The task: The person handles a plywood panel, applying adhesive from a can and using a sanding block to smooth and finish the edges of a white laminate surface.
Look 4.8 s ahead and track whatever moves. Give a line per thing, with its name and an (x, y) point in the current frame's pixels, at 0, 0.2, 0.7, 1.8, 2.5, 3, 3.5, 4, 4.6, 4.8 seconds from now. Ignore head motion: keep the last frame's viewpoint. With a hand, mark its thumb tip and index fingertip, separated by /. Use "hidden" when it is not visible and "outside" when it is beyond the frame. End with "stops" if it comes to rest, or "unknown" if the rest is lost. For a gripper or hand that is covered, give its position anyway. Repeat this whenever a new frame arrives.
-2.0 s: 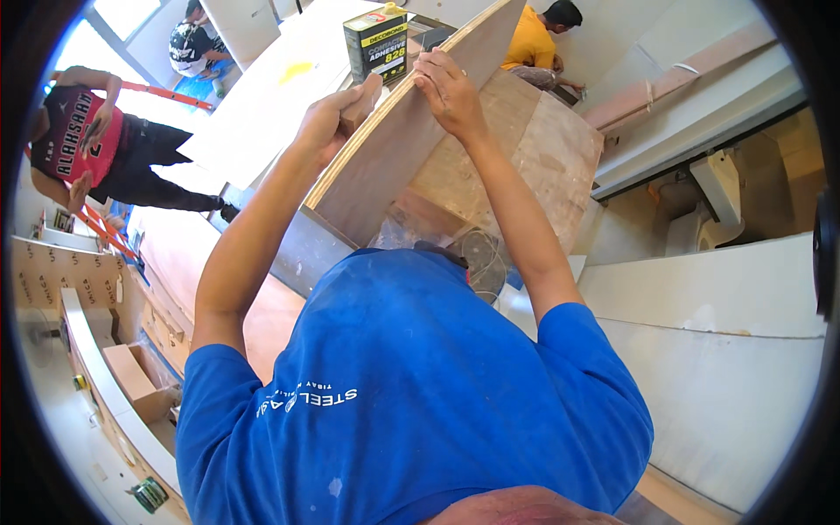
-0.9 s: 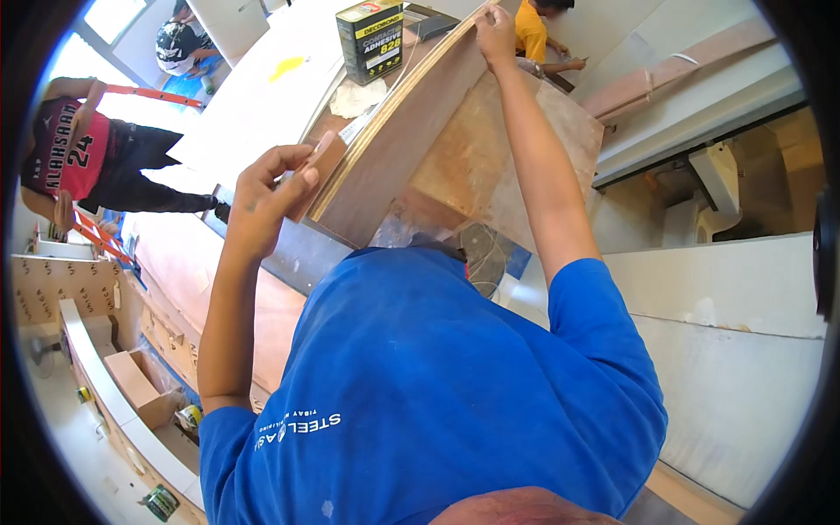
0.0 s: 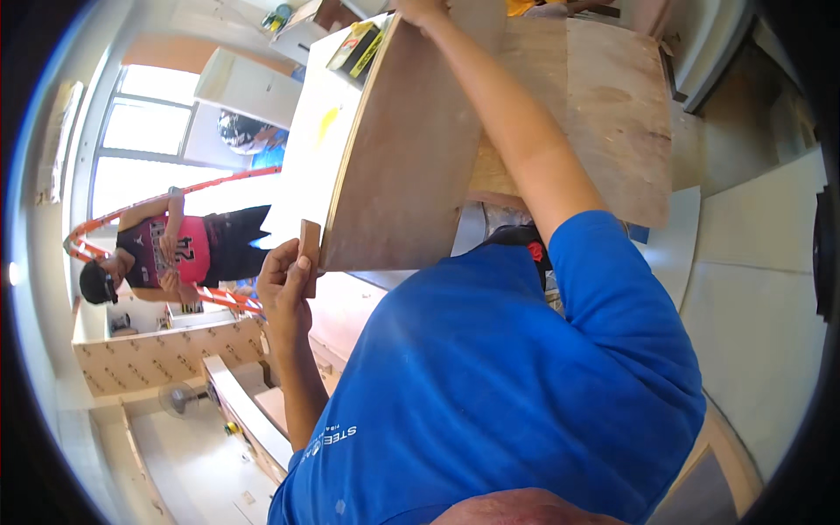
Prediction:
white-laminated plywood panel: (407, 144) (417, 157) (424, 157) (431, 133) (441, 115) (452, 107) (443, 110) (444, 94) (448, 45) (447, 60)
small wooden hand plane: (307, 257) (313, 253) (313, 261) (357, 103) (360, 107) (388, 39) outside outside outside outside
left hand: (302, 259)/(299, 243) (312, 256)/(297, 241) (327, 272)/(305, 250) (367, 113)/(351, 96) (373, 117)/(353, 95) (398, 50)/(381, 35) (412, 7)/(393, 2) outside outside outside
right hand: outside outside outside (407, 6)/outside outside outside outside outside outside outside

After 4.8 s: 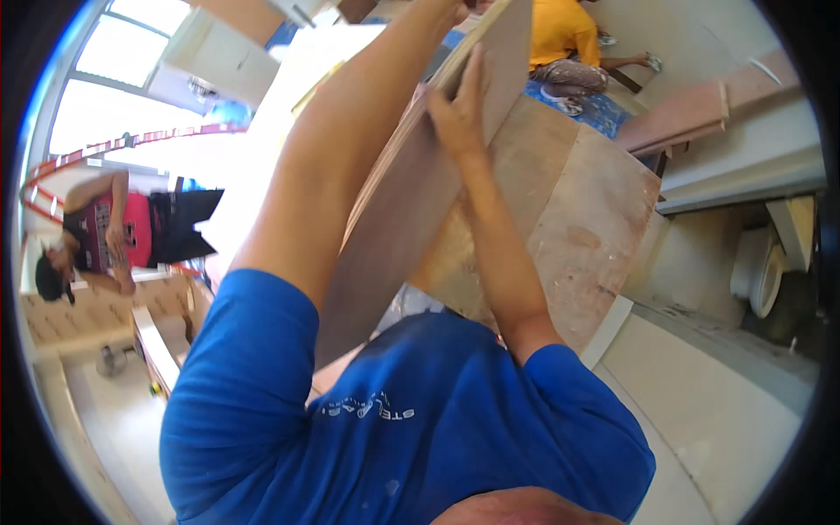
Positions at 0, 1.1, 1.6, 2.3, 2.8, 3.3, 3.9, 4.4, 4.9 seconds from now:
white-laminated plywood panel: (420, 184) (404, 206) (373, 241) (421, 252) (409, 270) (374, 306) (402, 299) (438, 296) (422, 271)
small wooden hand plane: (475, 18) (301, 250) (288, 257) (325, 293) (352, 299) (372, 253) (410, 184) stops
left hand: outside (282, 243)/(300, 239) (263, 256)/(286, 246) (302, 290)/(318, 277) (331, 293)/(350, 284) (365, 250)/(371, 242) (408, 197)/(408, 178) (416, 264)/(427, 251) (353, 325)/(378, 336)
right hand: (423, 90)/(482, 53) (428, 69)/(437, 72) (361, 176)/(368, 163) (474, 125)/(471, 111) (476, 123)/(501, 95) (376, 258)/(393, 234) (414, 284)/(432, 246) (420, 284)/(430, 257) (407, 258)/(433, 218)

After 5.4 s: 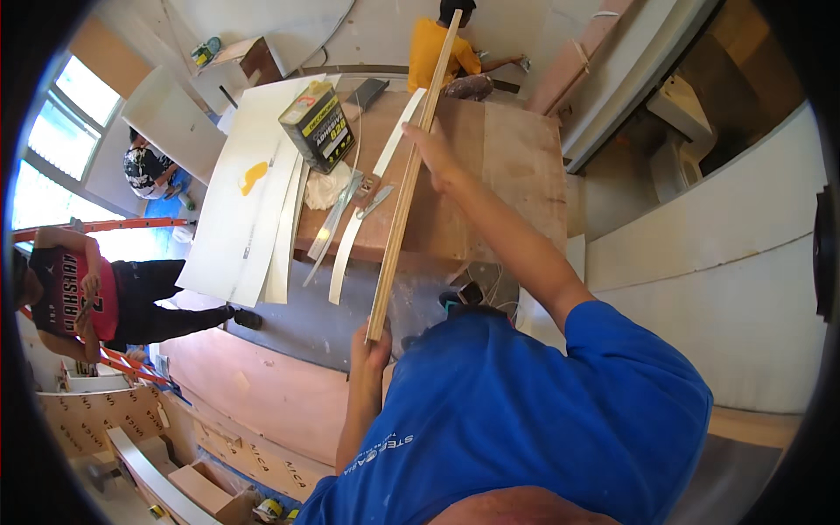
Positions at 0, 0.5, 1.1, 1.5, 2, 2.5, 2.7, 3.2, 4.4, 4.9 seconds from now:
white-laminated plywood panel: (408, 184) (428, 192) (486, 167) (489, 185) (497, 214) (495, 81) (508, 166) (527, 176) (660, 88) (549, 156)
left hand: (366, 319)/(373, 314) (374, 330)/(387, 330) (372, 214)/(375, 214) (372, 216)/(373, 216) (368, 246)/(366, 248) (249, 211)/(251, 196) (261, 227)/(246, 206) (272, 275)/(270, 255) (458, 38)/(487, 37) (424, 74)/(450, 79)
right hand: (403, 124)/(413, 114) (445, 72)/(447, 73) (612, 98)/(607, 91) (608, 177)/(602, 169) (594, 223)/(588, 211) (595, 122)/(573, 102) (563, 121)/(540, 108) (532, 134)/(511, 125) (725, 112)/(729, 85) (677, 117)/(657, 97)

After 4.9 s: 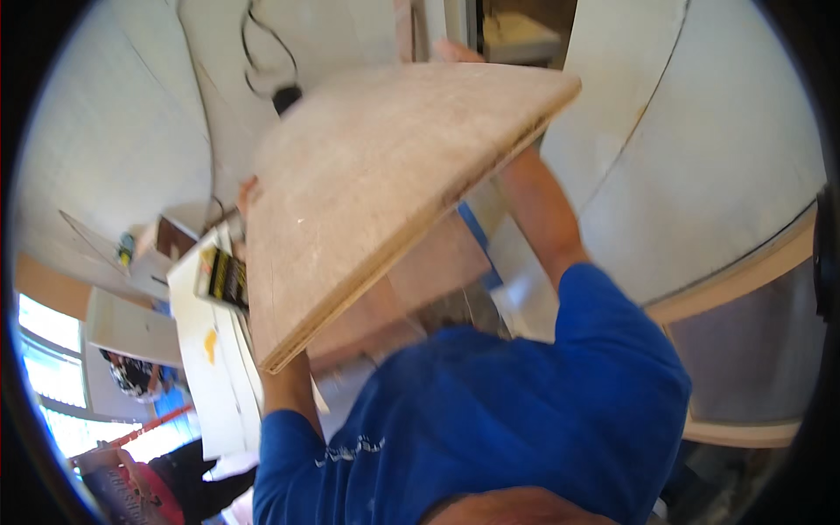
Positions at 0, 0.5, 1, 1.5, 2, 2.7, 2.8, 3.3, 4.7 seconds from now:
white-laminated plywood panel: (381, 177) (376, 269) (373, 268) (367, 275) (373, 279) (341, 333) (341, 333) (350, 332) (362, 310)
small wooden hand plane: (277, 302) (277, 302) (277, 302) (277, 302) (335, 375) (413, 450) (433, 447) (455, 428) (437, 367)
left hand: (253, 185)/(277, 173) (315, 251)/(314, 249) (321, 272)/(318, 271) (313, 281)/(312, 282) (288, 312)/(282, 309) (404, 456)/(408, 446) (423, 455)/(428, 444) (445, 432)/(453, 423) (438, 367)/(429, 373)
right hand: (455, 49)/(427, 49) (433, 241)/(435, 245) (425, 255)/(427, 256) (425, 264)/(429, 261) (425, 269)/(430, 259) (369, 381)/(360, 383) (376, 378)/(370, 377) (332, 380)/(328, 379) (309, 375)/(302, 369)

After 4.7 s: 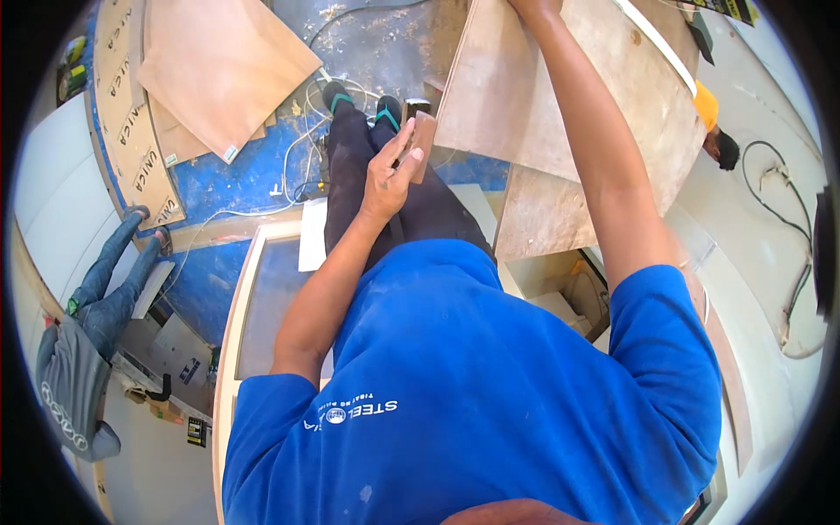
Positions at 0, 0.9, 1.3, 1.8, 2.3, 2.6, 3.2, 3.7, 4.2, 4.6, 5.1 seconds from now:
small wooden hand plane: (417, 144) (446, 103) (459, 58) (454, 46) (465, 26) outside (454, 98) (454, 110) (453, 123) (465, 21) outside
left hand: (418, 151)/(410, 122) (452, 112)/(437, 82) (470, 55)/(449, 32) (460, 47)/(443, 28) (475, 37)/(454, 14) outside (462, 101)/(445, 73) outside (462, 130)/(447, 100) (475, 25)/(453, 4) outside

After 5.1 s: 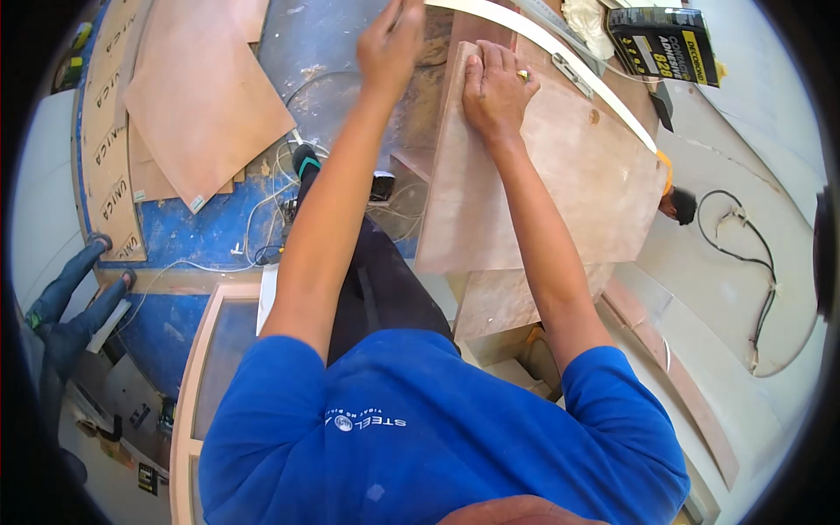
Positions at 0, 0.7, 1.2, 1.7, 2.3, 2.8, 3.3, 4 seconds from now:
small wooden hand plane: (409, 18) (424, 193) (451, 70) (324, 51) (328, 195) (353, 139) (360, 118) (437, 87)
left hand: (412, 14)/(405, 4) (430, 207)/(416, 177) (456, 73)/(436, 54) (313, 44)/(325, 40) (312, 179)/(334, 172) (287, 117)/(358, 137) (361, 101)/(372, 107) (455, 79)/(430, 52)
right hand: (474, 59)/(481, 42) (475, 58)/(478, 43) (474, 65)/(478, 46) (450, 73)/(473, 47) (481, 18)/(485, 14) (361, 169)/(365, 118) (439, 127)/(449, 106) (478, 76)/(498, 48)

